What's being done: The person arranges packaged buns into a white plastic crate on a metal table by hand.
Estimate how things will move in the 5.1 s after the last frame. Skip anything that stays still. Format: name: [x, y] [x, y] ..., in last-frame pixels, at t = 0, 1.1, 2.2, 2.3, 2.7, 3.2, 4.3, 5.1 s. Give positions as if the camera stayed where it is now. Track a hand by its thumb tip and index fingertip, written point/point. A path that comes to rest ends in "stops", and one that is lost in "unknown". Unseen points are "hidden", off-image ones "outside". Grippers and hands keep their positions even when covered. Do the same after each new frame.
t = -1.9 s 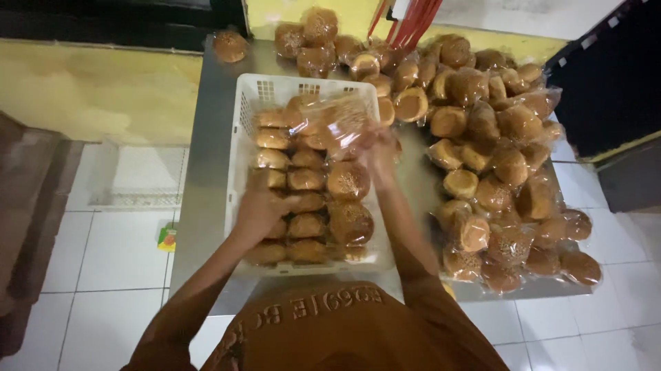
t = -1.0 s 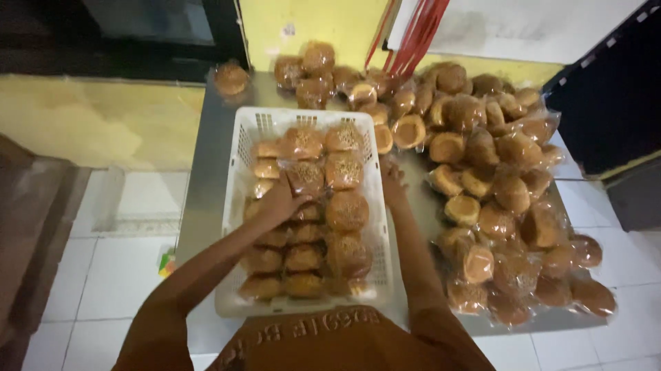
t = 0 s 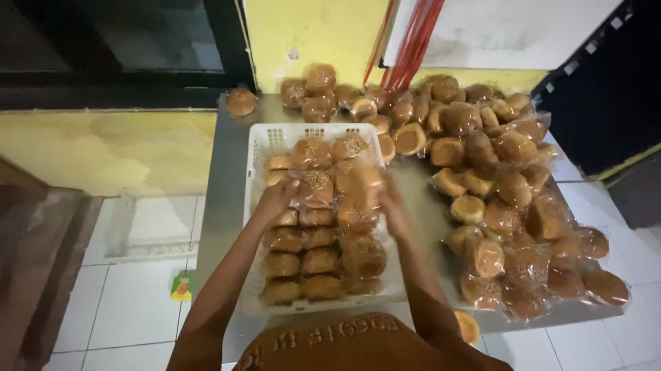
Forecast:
wrapped sesame bun: [362, 185] [312, 218] [317, 219] [317, 219] [317, 216] stops
wrapped sesame bun: [489, 259] [489, 259] [483, 242] [480, 237] [361, 229] [318, 247] [321, 256] [314, 261]
wrapped sesame bun: [464, 241] [464, 241] [464, 241] [464, 241] [464, 241] [464, 241] [464, 241] [439, 228]
left hand: [298, 184]/[291, 180] [311, 230]/[305, 192] [311, 228]/[308, 198] [311, 228]/[309, 199] [315, 232]/[310, 196] [301, 231]/[322, 205] [320, 256]/[337, 220] [321, 272]/[317, 233]
right hand: [374, 192]/[384, 165] [312, 231]/[323, 204] [478, 234]/[495, 236] [486, 234]/[506, 237] [387, 225]/[396, 206] [336, 243]/[331, 232] [338, 262]/[335, 246] [437, 222]/[449, 212]

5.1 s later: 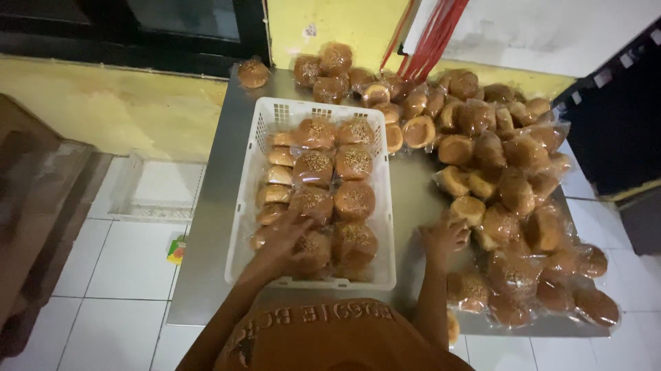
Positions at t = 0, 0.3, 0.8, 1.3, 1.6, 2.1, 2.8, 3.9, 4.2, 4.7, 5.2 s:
white plastic crate: [315, 191] [315, 191] [318, 182] [321, 192] [321, 192] [321, 192] [321, 192] [326, 193] [325, 188] [331, 196] [331, 196]
wrapped sesame bun: [310, 250] [325, 254] stops
wrapped sesame bun: [442, 233] [444, 231] [423, 159] [281, 123] [280, 120] [273, 116] [279, 125] [288, 136] stops
wrapped sesame bun: [467, 209] [467, 209] [467, 209] [467, 209] [467, 209] [467, 209] [467, 209] [466, 204] [455, 203] [412, 159] [295, 162]
left hand: [315, 261]/[316, 222] [260, 233]/[248, 207] [264, 220]/[246, 197] [301, 145]/[266, 101] [294, 142]/[280, 112] [293, 132]/[273, 114] [297, 142]/[287, 113] [258, 173]/[254, 155] [257, 172]/[253, 155] [279, 175]/[271, 156] [307, 187]/[287, 148]
right hand: [440, 224]/[454, 216] [446, 218]/[460, 210] [447, 159]/[440, 156] [308, 121]/[306, 108] [295, 133]/[294, 106] [291, 150]/[281, 103] [301, 148]/[295, 116] [446, 203]/[475, 190] [437, 208]/[461, 197] [434, 162]/[416, 151] [304, 156]/[302, 154]

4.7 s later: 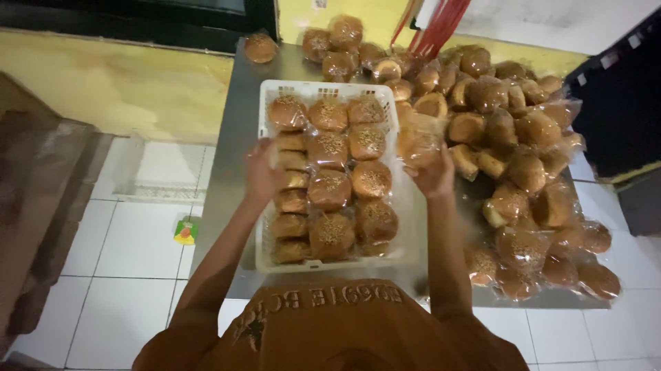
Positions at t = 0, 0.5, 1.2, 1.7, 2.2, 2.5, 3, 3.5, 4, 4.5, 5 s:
white plastic crate: [330, 173] [330, 173] [330, 173] [330, 173] [330, 173] [339, 179] [341, 188] [334, 193] stops
wrapped sesame bun: [419, 141] [296, 145] [296, 154] [294, 159] stops
wrapped sesame bun: [521, 247] [521, 247] [521, 247] [521, 247] [532, 253] [526, 246] [494, 191] [293, 200] [283, 202] [292, 207] [291, 200]
wrapped sesame bun: [453, 305] [453, 305] [453, 305] [453, 305] [453, 305] [453, 305] [453, 305] [453, 305] [453, 305] [451, 317] [442, 287]
left hand: [280, 158]/[272, 138] [310, 171]/[288, 129] [292, 163]/[293, 142] [292, 195]/[283, 154] [282, 204]/[269, 170] [273, 208]/[266, 179] [277, 217]/[271, 190] [272, 222]/[268, 192] [274, 230]/[265, 193] [290, 236]/[266, 191] [286, 230]/[267, 192]
right hand: [442, 145]/[422, 133] [306, 138]/[304, 136] [317, 156]/[322, 154] [528, 211]/[558, 212] [540, 225]/[594, 231] [529, 218]/[580, 222] [470, 191]/[507, 181] [274, 213]/[297, 181] [270, 217]/[293, 183] [403, 287]/[423, 284] [432, 281]/[461, 282]

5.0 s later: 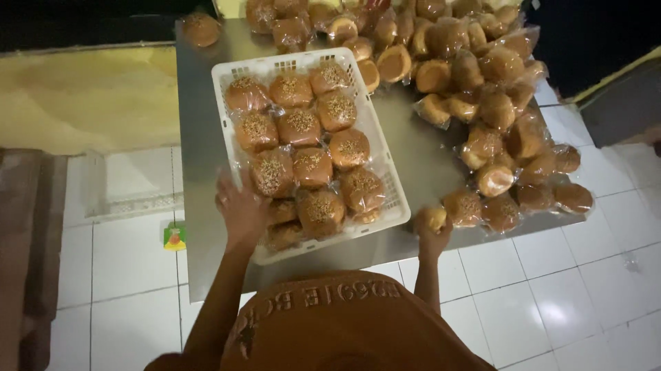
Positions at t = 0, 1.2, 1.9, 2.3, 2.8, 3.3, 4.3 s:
white plastic crate: [307, 153] [307, 153] [307, 153] [307, 153] [307, 153] [305, 142] [308, 138]
wrapped sesame bun: [432, 218] [284, 212] [279, 210] [274, 209] [265, 215] [276, 214] [276, 214]
left hand: [271, 198]/[241, 164] [298, 238]/[284, 193] [293, 237]/[291, 198] [294, 232]/[293, 197] [329, 216]/[307, 180] [270, 190]/[245, 170] [239, 184]/[227, 189]
right hand: [423, 217]/[450, 211] [296, 227]/[292, 201] [309, 225]/[304, 211] [310, 228]/[304, 207] [343, 192]/[340, 179] [368, 169]/[381, 148] [364, 166]/[378, 146]

